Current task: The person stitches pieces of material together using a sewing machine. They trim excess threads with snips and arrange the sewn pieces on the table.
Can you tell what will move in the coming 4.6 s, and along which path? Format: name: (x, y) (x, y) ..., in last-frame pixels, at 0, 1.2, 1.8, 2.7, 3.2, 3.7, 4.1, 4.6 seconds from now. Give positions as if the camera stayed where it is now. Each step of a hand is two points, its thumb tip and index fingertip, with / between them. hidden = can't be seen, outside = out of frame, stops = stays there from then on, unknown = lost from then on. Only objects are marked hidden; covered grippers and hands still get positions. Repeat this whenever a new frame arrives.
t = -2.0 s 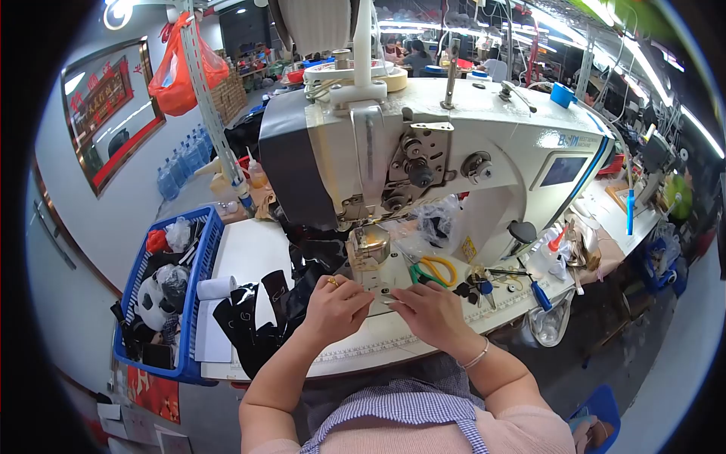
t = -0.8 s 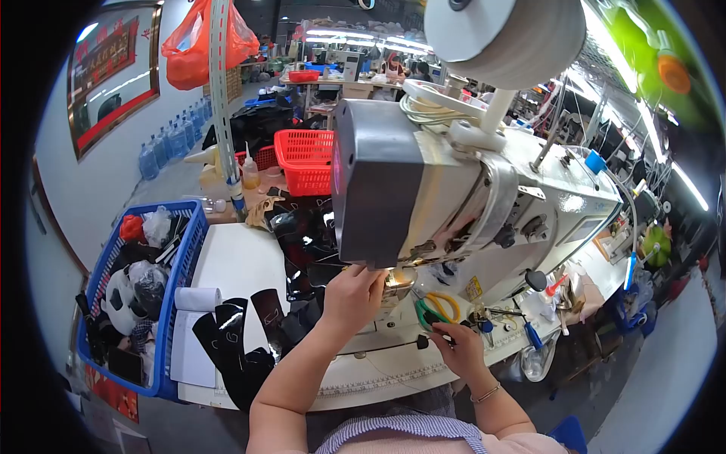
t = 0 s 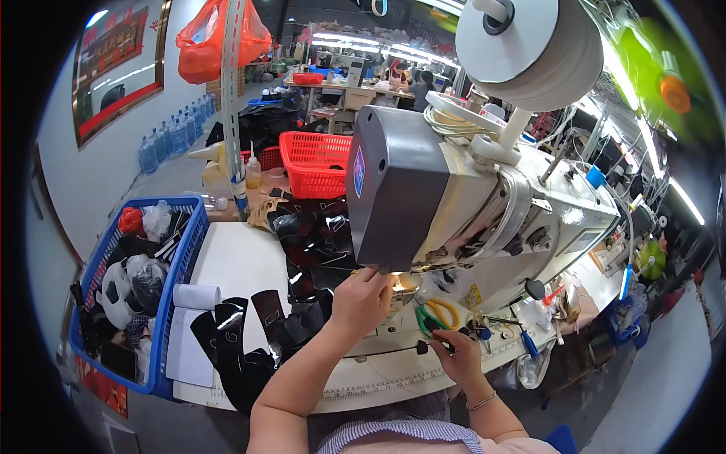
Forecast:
small metal thread snips: (445, 344) (411, 292) (450, 323) (436, 346) (383, 358) (390, 341) (415, 312) (423, 309)
glossy black shoe upper: (304, 323) (304, 323) (304, 323) (312, 311) (331, 345) (348, 332) (382, 314) (393, 313)
small black tab: (422, 347) (422, 347) (422, 347) (426, 351) (341, 352) (353, 333) hidden hidden
left hand: (392, 280)/(393, 274) (393, 281)/(393, 275) (384, 285)/(374, 262) (301, 317)/(312, 312) (336, 379)/(336, 356) (348, 339)/(347, 327) (366, 285)/(364, 280) (382, 284)/(381, 279)
right hand: (433, 343)/(438, 333) (406, 287)/(408, 276) (444, 317)/(447, 313) (427, 339)/(427, 334) (364, 368)/(361, 349) (370, 350)/(369, 346) (414, 303)/(416, 292) (414, 302)/(416, 285)

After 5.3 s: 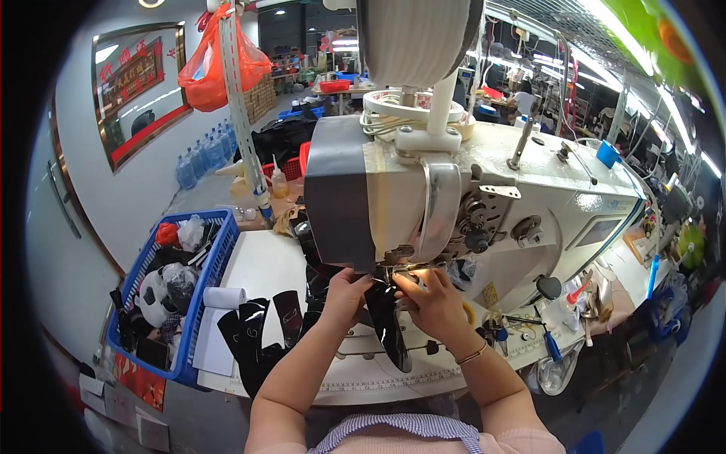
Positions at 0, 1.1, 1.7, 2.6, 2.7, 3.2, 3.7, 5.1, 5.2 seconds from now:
small metal thread snips: (404, 304) hidden (414, 321) (406, 324) (405, 320) (407, 299) (407, 298) (417, 320) hidden
glossy black shoe upper: (383, 311) (381, 306) (381, 303) (376, 297) (375, 296) (377, 297) (374, 298) (396, 292) (392, 288)
left hand: (374, 274)/(374, 269) (380, 291)/(371, 283) (385, 290)/(384, 283) (377, 287)/(381, 269) (376, 284)/(380, 269) (373, 284)/(380, 275) (375, 265)/(379, 262) (368, 271)/(367, 265) (369, 277)/(369, 272)
right hand: (403, 296)/(399, 278) (441, 272)/(436, 260) (422, 299)/(412, 290) (413, 309)/(404, 294) (412, 304)/(403, 290) (418, 289)/(402, 280) (416, 291)/(402, 277) (422, 307)/(417, 297) (429, 295)/(423, 286)

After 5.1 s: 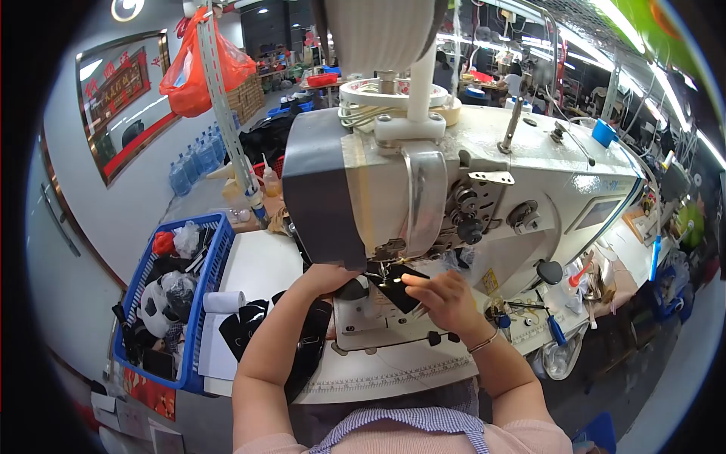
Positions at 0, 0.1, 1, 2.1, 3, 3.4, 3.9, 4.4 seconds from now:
small metal thread snips: (415, 313) hidden hidden (352, 331) (390, 364) (372, 359) (374, 358) (377, 355)
glossy black shoe upper: (391, 286) (387, 283) (388, 317) (331, 335) (370, 375) (368, 373) (371, 372) (366, 367)
left hand: (363, 266)/(362, 260) (365, 272)/(364, 266) (385, 300)/(389, 307) (329, 348)/(333, 338) (346, 372)/(352, 371) (347, 374)/(353, 375) (349, 372)/(356, 371) (350, 367)/(351, 368)
right hand: (420, 299)/(413, 290) (427, 287)/(419, 278) (431, 284)/(418, 268) (361, 338)/(359, 324) (388, 374)/(389, 358) (368, 367)/(371, 354) (374, 365)/(376, 352) (373, 374)/(373, 359)

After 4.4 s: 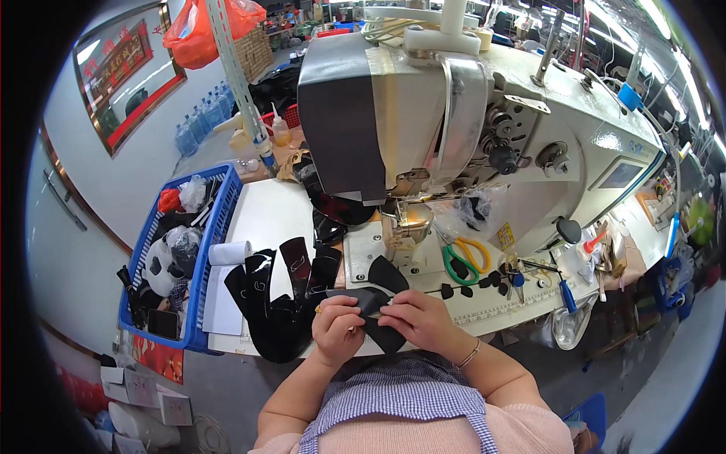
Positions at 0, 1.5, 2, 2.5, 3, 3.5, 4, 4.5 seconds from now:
small metal thread snips: (389, 304) (460, 301) (447, 289) (485, 285) (475, 295) (465, 305) (412, 294) (406, 295)
glossy black shoe upper: (377, 318) (342, 209) stops
glossy black shoe upper: (259, 293) (259, 293) (259, 293) (259, 293) (259, 293) (256, 274) (371, 293) (366, 299)
small black tab: hidden (446, 289) (457, 290) (467, 290) (455, 297) (442, 304) (376, 301) (370, 303)
left hand: (360, 317)/(361, 319) (409, 354)/(415, 322) (406, 316)/(406, 298) (461, 278)/(462, 277) (330, 273)/(323, 264) (244, 271)/(249, 268) (360, 307)/(364, 292) (362, 303)/(359, 287)
right hand: (384, 325)/(385, 309) (456, 303)/(453, 292) (443, 292)/(442, 287) (476, 283)/(475, 280) (464, 306)/(466, 305) (448, 308)/(447, 299) (384, 302)/(393, 293) (380, 307)/(385, 285)

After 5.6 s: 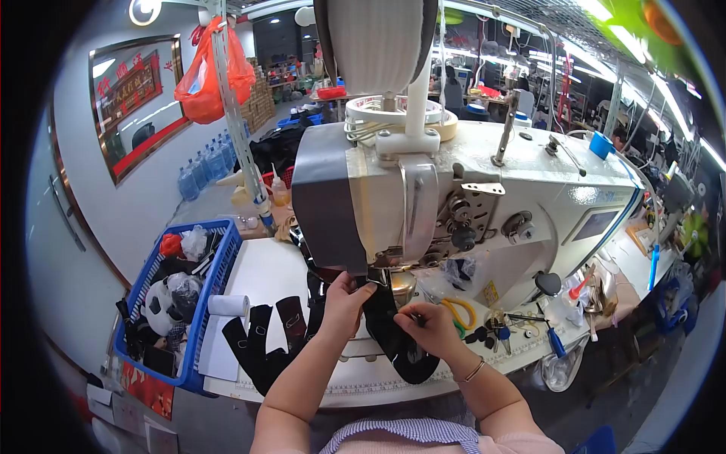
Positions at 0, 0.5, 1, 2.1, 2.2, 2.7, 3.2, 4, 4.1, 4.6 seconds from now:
small metal thread snips: (416, 318) (416, 313) hidden (413, 311) (413, 312) (408, 325) (444, 330) (491, 333) (496, 334) (487, 358)
glossy black shoe upper: (383, 318) (383, 314) (382, 293) (391, 300) (392, 301) (374, 291) (366, 324) (383, 321) (361, 332) (279, 280)
left hand: (373, 285)/(368, 270) (371, 281)/(366, 269) (377, 290)/(373, 271) (370, 282)/(375, 292) (372, 281)/(374, 293) (374, 291)/(369, 290) (374, 286)/(375, 283) (390, 327)/(386, 310) (358, 325)/(361, 304) (293, 256)/(298, 247)
right hand: (398, 320)/(400, 316) (396, 313)/(399, 310) (440, 276)/(443, 271) (414, 306)/(404, 291) (416, 307)/(403, 292) (422, 312)/(407, 301) (419, 288)/(406, 278) (482, 318)/(480, 312) (488, 324)/(486, 319) (477, 355)/(476, 348)

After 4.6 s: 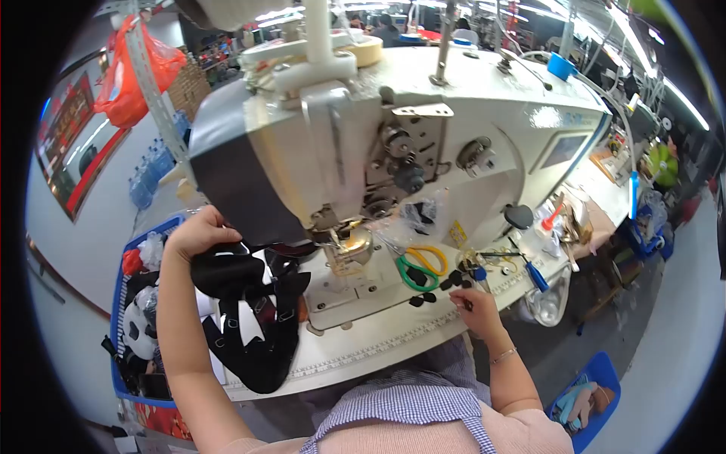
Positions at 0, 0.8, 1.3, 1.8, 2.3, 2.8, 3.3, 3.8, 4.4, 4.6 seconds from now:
small metal thread snips: (467, 304) (353, 294) (345, 309) (429, 325) (415, 302) (452, 290) (434, 294) (435, 304) (368, 322) (352, 325)
glossy black shoe upper: (229, 268) (299, 329) (298, 328) (224, 172) hidden hidden hidden hidden hidden hidden
glossy black shoe upper: (231, 329) (231, 329) (231, 329) (231, 329) (231, 329) (231, 330) (234, 313) (303, 325) (320, 324) (317, 329)
small black tab: hidden (399, 318) (399, 318) (399, 318) (399, 318) (399, 318) (424, 302) (410, 331) (297, 362) (293, 357)
left hand: (237, 239)/(241, 228) (286, 348)/(279, 326) (286, 348)/(280, 328) (216, 170)/(216, 162) (336, 328)/(326, 304) (230, 335)/(214, 327) (231, 319)/(229, 301) (294, 331)/(299, 314) (324, 342)/(320, 321) (316, 339)/(315, 322)
right hand: (456, 302)/(453, 295) (334, 308)/(332, 286) (335, 311)/(335, 298) (421, 328)/(427, 311) (422, 304)/(413, 300) (441, 291)/(443, 285) (431, 299)/(433, 294) (434, 311)/(433, 307) (341, 332)/(341, 320) (327, 337)/(335, 325)

